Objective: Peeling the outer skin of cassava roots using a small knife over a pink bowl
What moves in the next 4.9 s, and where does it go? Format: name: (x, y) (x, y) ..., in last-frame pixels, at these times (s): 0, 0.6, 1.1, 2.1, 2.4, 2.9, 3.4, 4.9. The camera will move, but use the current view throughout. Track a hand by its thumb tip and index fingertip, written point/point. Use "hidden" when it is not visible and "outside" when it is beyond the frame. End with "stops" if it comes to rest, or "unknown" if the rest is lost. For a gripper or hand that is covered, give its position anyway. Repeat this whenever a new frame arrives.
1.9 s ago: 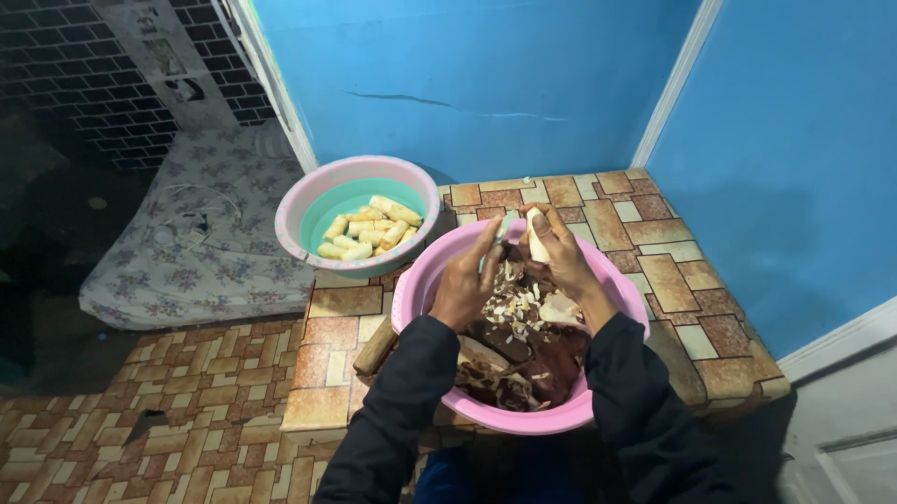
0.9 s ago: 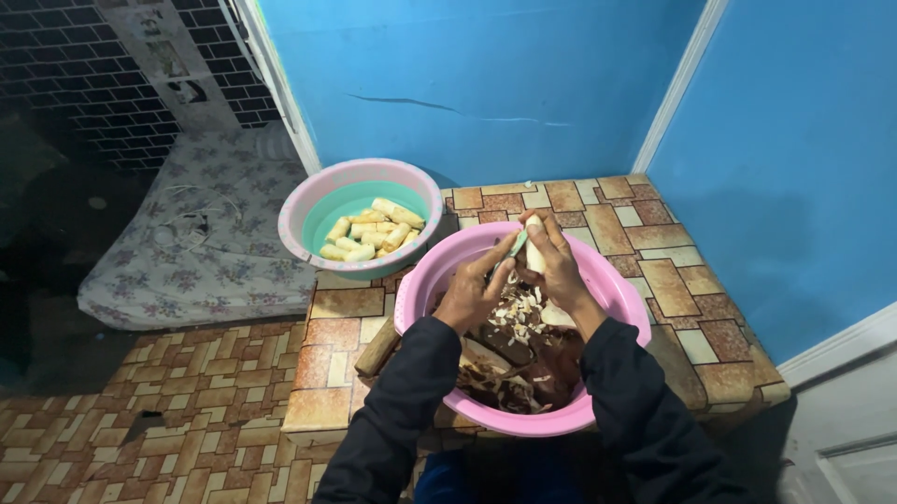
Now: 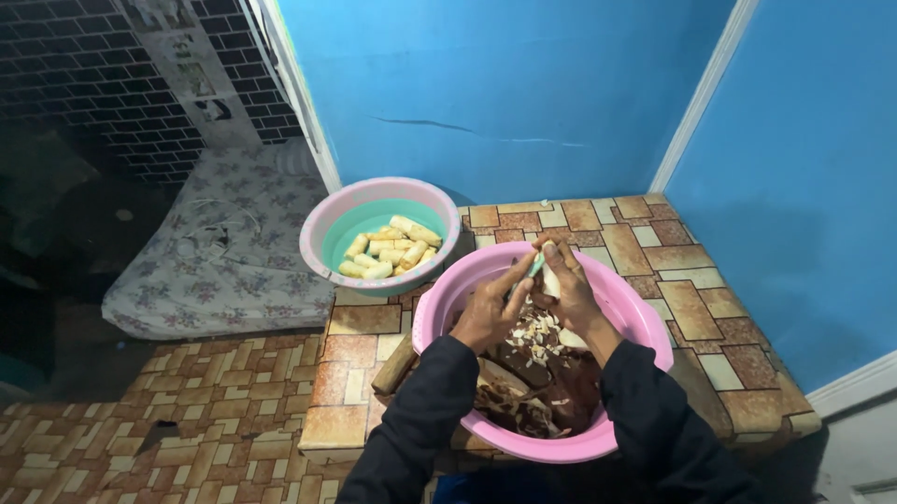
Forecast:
peeled white cassava piece: (549, 273) (539, 267) (543, 270) (554, 273) (574, 255) (570, 255) (561, 257) (551, 264)
small mint-green knife: (534, 267) (530, 271) (530, 270) (519, 256) (540, 272) (552, 283) (550, 280) (543, 276)
left hand: (528, 286)/(535, 254) (529, 281)/(531, 240) (532, 281)/(538, 246) (516, 281)/(524, 246) (529, 294)/(539, 257) (544, 301)/(553, 257) (549, 292)/(558, 253) (534, 292)/(544, 259)
right hand: (548, 244)/(536, 243) (546, 241)/(525, 234) (544, 244)/(527, 240) (547, 243)/(535, 249) (588, 225)/(559, 229) (603, 230)/(565, 225) (562, 252)/(558, 233) (563, 246)/(544, 242)

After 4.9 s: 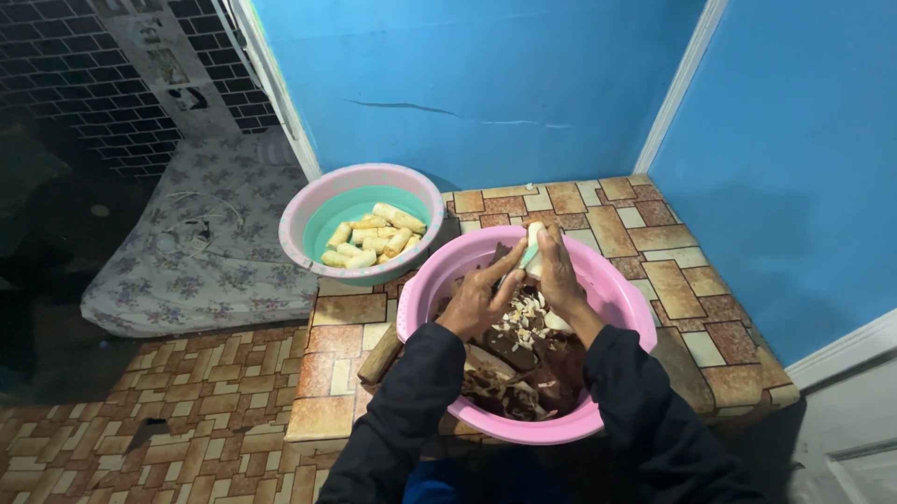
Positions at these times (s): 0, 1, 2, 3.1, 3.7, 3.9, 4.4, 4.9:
peeled white cassava piece: (534, 246) (534, 250) (527, 256) (533, 259) (541, 245) (547, 243) stops
left hand: (517, 275)/(526, 241) (519, 274)/(526, 240) (517, 273)/(517, 228) (507, 271)/(517, 234) (513, 270)/(526, 235) (526, 278)/(536, 235) (530, 287)/(537, 243) (523, 287)/(532, 257)
right hand: (545, 228)/(526, 224) (539, 231)/(527, 226) (543, 231)/(514, 225) (527, 226)/(516, 236) (553, 218)/(531, 220) (569, 215)/(544, 213) (570, 224)/(555, 211) (567, 228)/(555, 213)

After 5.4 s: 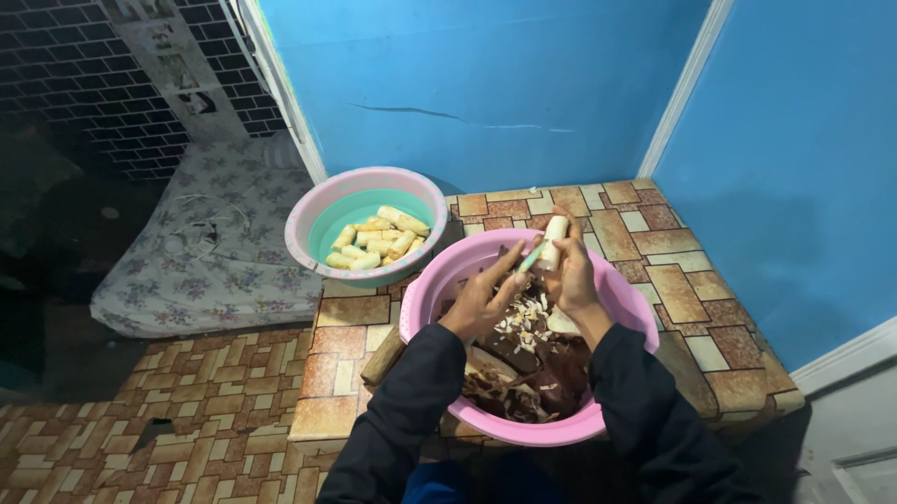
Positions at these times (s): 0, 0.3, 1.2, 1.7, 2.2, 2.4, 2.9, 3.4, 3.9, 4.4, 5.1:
peeled white cassava piece: (554, 241) (553, 243) (555, 239) (551, 239) (546, 239) (543, 238) (544, 242) (537, 247) stops
left hand: (519, 280)/(524, 245) (535, 286)/(543, 246) (533, 279)/(542, 239) (530, 283)/(539, 246) (528, 279)/(537, 245) (523, 278)/(531, 246) (522, 279)/(522, 236) (517, 281)/(523, 246) (514, 275)/(519, 244) (521, 275)/(523, 232) (516, 281)/(525, 247)
right hand: (552, 241)/(556, 208) (557, 238)/(556, 216) (562, 239)/(562, 208) (558, 241)/(555, 212) (547, 239)/(548, 214) (543, 237)/(545, 212) (568, 223)/(543, 211) (546, 241)/(535, 226) (534, 231)/(522, 226) (561, 222)/(532, 219) (539, 235)/(528, 226)

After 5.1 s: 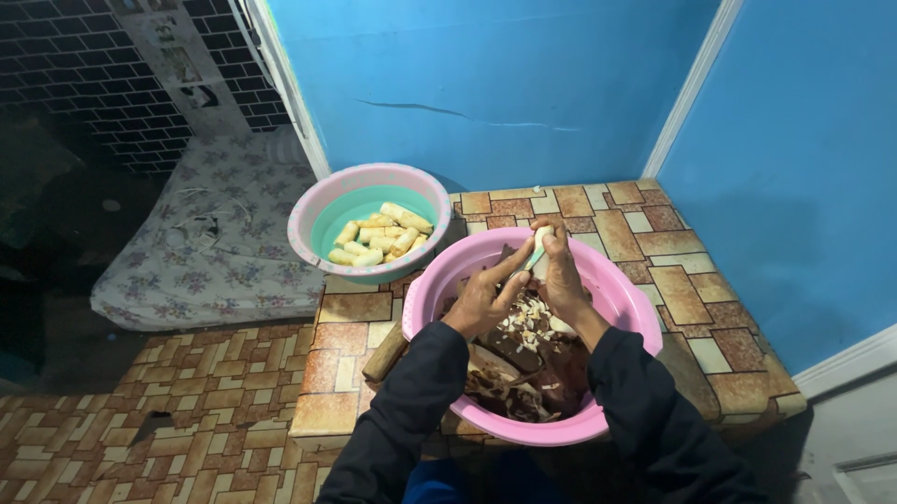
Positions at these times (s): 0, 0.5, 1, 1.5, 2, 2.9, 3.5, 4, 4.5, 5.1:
right hand: (545, 233)/(534, 224) (547, 218)/(523, 229) (563, 229)/(555, 222) (552, 244)/(559, 218) (549, 235)/(552, 221) (548, 238)/(555, 223) (563, 220)/(546, 220) (560, 225)/(545, 221) (552, 231)/(549, 227) (557, 223)/(531, 226)

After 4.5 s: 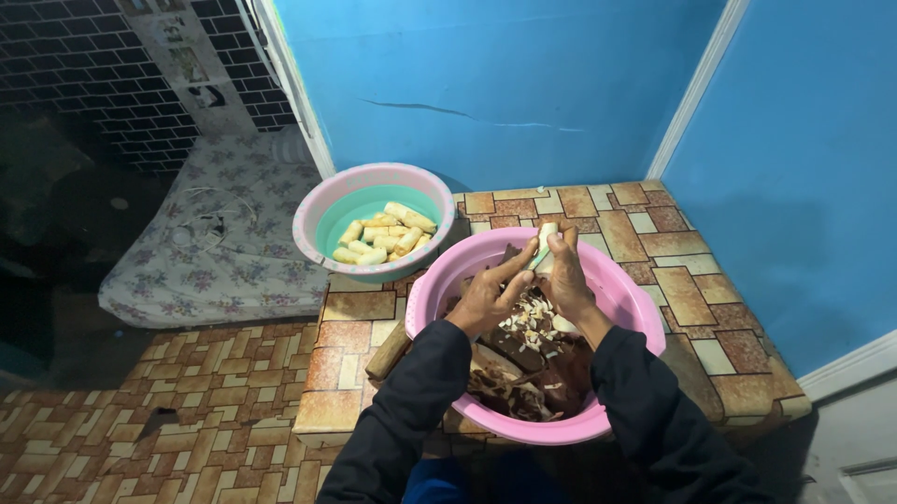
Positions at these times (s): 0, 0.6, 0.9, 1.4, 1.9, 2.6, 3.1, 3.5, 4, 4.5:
small mint-green knife: (537, 260) (529, 254) (531, 258) (526, 253) (517, 245) (546, 268) (535, 260) (539, 261) stops
left hand: (534, 277)/(542, 242) (525, 271)/(529, 235) (527, 272)/(526, 227) (522, 270)/(530, 236) (513, 262)/(515, 229) (537, 282)/(543, 238) (531, 277)/(536, 245) (536, 275)/(547, 243) (537, 279)/(548, 238) (539, 283)/(544, 243)
right hand: (555, 231)/(552, 227) (561, 223)/(534, 225) (549, 231)/(531, 235) (540, 229)/(530, 239) (557, 220)/(534, 225) (562, 232)/(561, 225) (565, 234)/(569, 221) (563, 235)/(563, 221) (566, 237)/(567, 223) (568, 236)/(570, 226)

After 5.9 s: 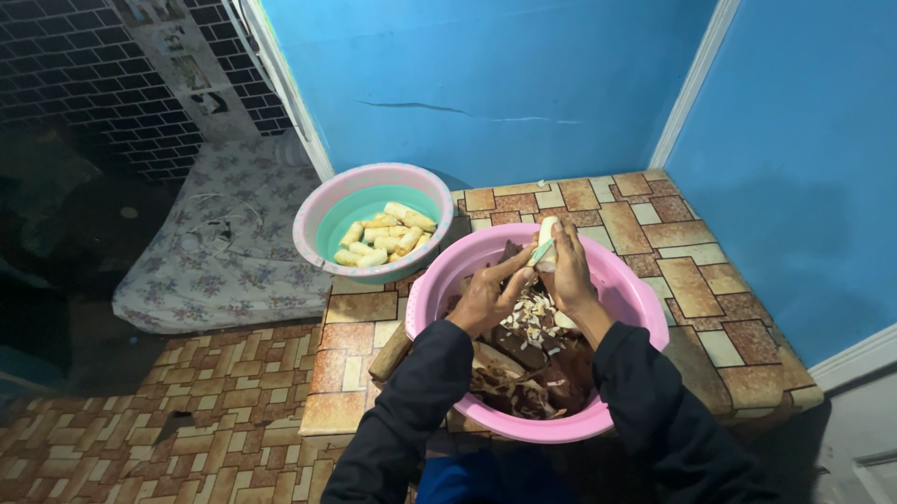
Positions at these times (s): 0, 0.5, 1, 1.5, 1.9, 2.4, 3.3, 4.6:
small mint-green knife: (538, 253) (531, 249) (534, 253) (547, 233) (545, 251) (541, 249) (543, 256) (534, 251)
left hand: (535, 272)/(541, 244) (522, 269)/(527, 236) (527, 273)/(531, 234) (542, 247)/(554, 213) (542, 264)/(544, 223) (537, 261)/(541, 223) (538, 271)/(539, 230) (533, 263)/(542, 234)
right hand: (559, 223)/(550, 224) (567, 216)/(547, 213) (564, 209)/(549, 213) (576, 211)/(557, 207) (573, 215)/(556, 193) (553, 221)/(549, 199) (558, 214)/(531, 207) (551, 221)/(529, 211)

